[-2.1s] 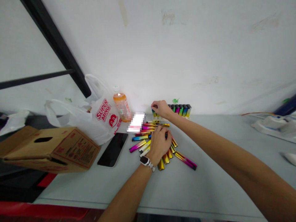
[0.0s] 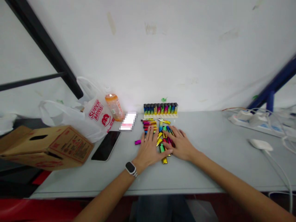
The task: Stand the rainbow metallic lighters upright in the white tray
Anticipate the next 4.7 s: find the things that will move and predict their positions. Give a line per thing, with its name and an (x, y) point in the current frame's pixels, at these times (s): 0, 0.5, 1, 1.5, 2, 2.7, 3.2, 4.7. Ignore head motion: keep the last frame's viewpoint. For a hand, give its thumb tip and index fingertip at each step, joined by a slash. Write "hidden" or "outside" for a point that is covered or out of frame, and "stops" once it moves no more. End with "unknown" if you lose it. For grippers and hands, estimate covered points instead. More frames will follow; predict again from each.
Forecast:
gold metallic lighter: hidden hidden hidden (161, 129) (161, 132) (156, 121) (156, 124) (157, 127)
green-gold metallic lighter: (163, 154) (165, 140) stops
magenta-gold metallic lighter: (139, 142) hidden hidden hidden hidden (144, 131) stops
pile of rainbow metallic lighters: (160, 134) (165, 131) (166, 125) (164, 123) (161, 123) stops
left hand: (168, 150)/(157, 129) (173, 141)/(167, 127) (167, 129)/(164, 122) (164, 130)/(163, 128) (164, 133)/(160, 132) (159, 118)/(159, 121) (156, 116)/(158, 131) (151, 117)/(159, 130)
right hand: (165, 145)/(163, 132) (172, 134)/(171, 126) (172, 127)/(172, 121) (165, 127)/(166, 127) (165, 127)/(169, 129) (161, 128)/(164, 134) (166, 123)/(168, 133) (159, 124)/(160, 123)

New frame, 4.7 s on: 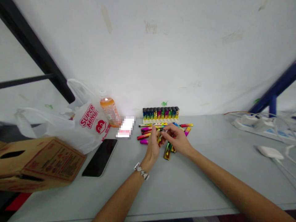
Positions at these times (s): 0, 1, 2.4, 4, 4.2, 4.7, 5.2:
gold metallic lighter: (160, 136) (158, 116) (161, 115) stops
gold metallic lighter: hidden (161, 132) (166, 133) (173, 132) (172, 132) (171, 131) (167, 118)
left hand: (153, 124)/(162, 139) (157, 132)/(156, 133) (167, 137)/(165, 135) (168, 134)/(164, 142) (168, 134)/(164, 142) (168, 134)/(164, 143) (172, 141)/(167, 147)
right hand: (162, 133)/(163, 131) (159, 114)/(156, 115) unknown

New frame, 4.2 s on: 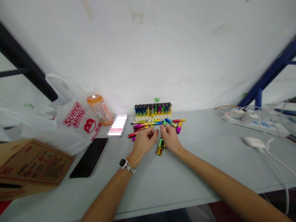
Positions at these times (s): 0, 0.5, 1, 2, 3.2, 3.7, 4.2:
gold metallic lighter: (163, 128) (161, 128) (158, 114) (155, 111) stops
green-gold metallic lighter: (160, 147) (160, 147) (160, 147) (155, 133) (162, 127) (161, 128) (161, 126)
left hand: (159, 131)/(155, 139) (159, 131)/(155, 139) (163, 138)/(158, 144) (156, 133)/(154, 136) (158, 131)/(153, 139) stops
right hand: (160, 125)/(163, 135) (160, 124)/(161, 126) (158, 112)/(158, 110) (158, 117)/(157, 112) (159, 125)/(162, 134) (159, 125)/(160, 135) (158, 124)/(158, 126)

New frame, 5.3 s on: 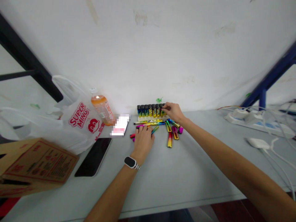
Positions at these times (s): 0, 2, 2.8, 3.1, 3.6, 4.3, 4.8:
blue-gold metallic lighter: (154, 130) (165, 130) (167, 127) (166, 126) (166, 116) (166, 111) (166, 111)
left hand: (151, 134)/(152, 132) (156, 125)/(157, 128) (149, 122)/(155, 127) (149, 122)/(155, 128) (157, 126)/(159, 130) (159, 128)/(159, 132) (160, 129)/(160, 133)
right hand: (162, 110)/(162, 110) (165, 120)/(163, 135) (162, 124)/(164, 132) (159, 124)/(161, 129) (167, 113)/(165, 110) (166, 110)/(164, 109) (168, 117)/(167, 109)

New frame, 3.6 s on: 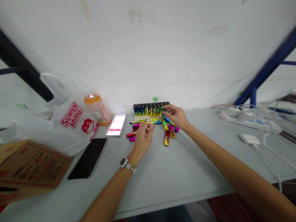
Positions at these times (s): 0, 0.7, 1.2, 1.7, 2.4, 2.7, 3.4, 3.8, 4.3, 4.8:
green-gold metallic lighter: (165, 125) (165, 125) (165, 125) (163, 121) (162, 127) (162, 127) (162, 127) (160, 125) (169, 113) (167, 110)
left hand: (153, 125)/(155, 128) (156, 127)/(156, 131) (156, 127)/(156, 132) (157, 128)/(155, 133) (150, 123)/(153, 131) (150, 124)/(153, 132) (151, 124)/(154, 131) (151, 124)/(153, 131) (156, 127)/(157, 133) (166, 139)/(161, 137)
right hand: (163, 112)/(162, 109) (162, 108)/(160, 108) (164, 116)/(164, 108) (161, 122)/(166, 123) (156, 125)/(159, 132) (157, 126)/(160, 132) (157, 126)/(159, 132) (154, 125)/(155, 126) (169, 114)/(168, 111) (167, 111)/(165, 109)

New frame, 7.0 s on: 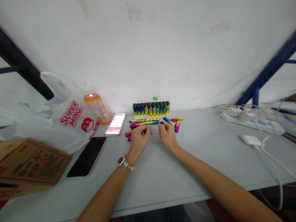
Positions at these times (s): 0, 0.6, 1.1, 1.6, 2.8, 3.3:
red-gold metallic lighter: (161, 125) (162, 125) (163, 125) hidden (170, 109) (169, 108)
left hand: (150, 126)/(151, 135) (155, 130)/(152, 137) (156, 129)/(154, 138) (156, 129)/(155, 138) stops
right hand: (158, 123)/(160, 131) (163, 116)/(157, 129) (164, 116)/(158, 126) unknown

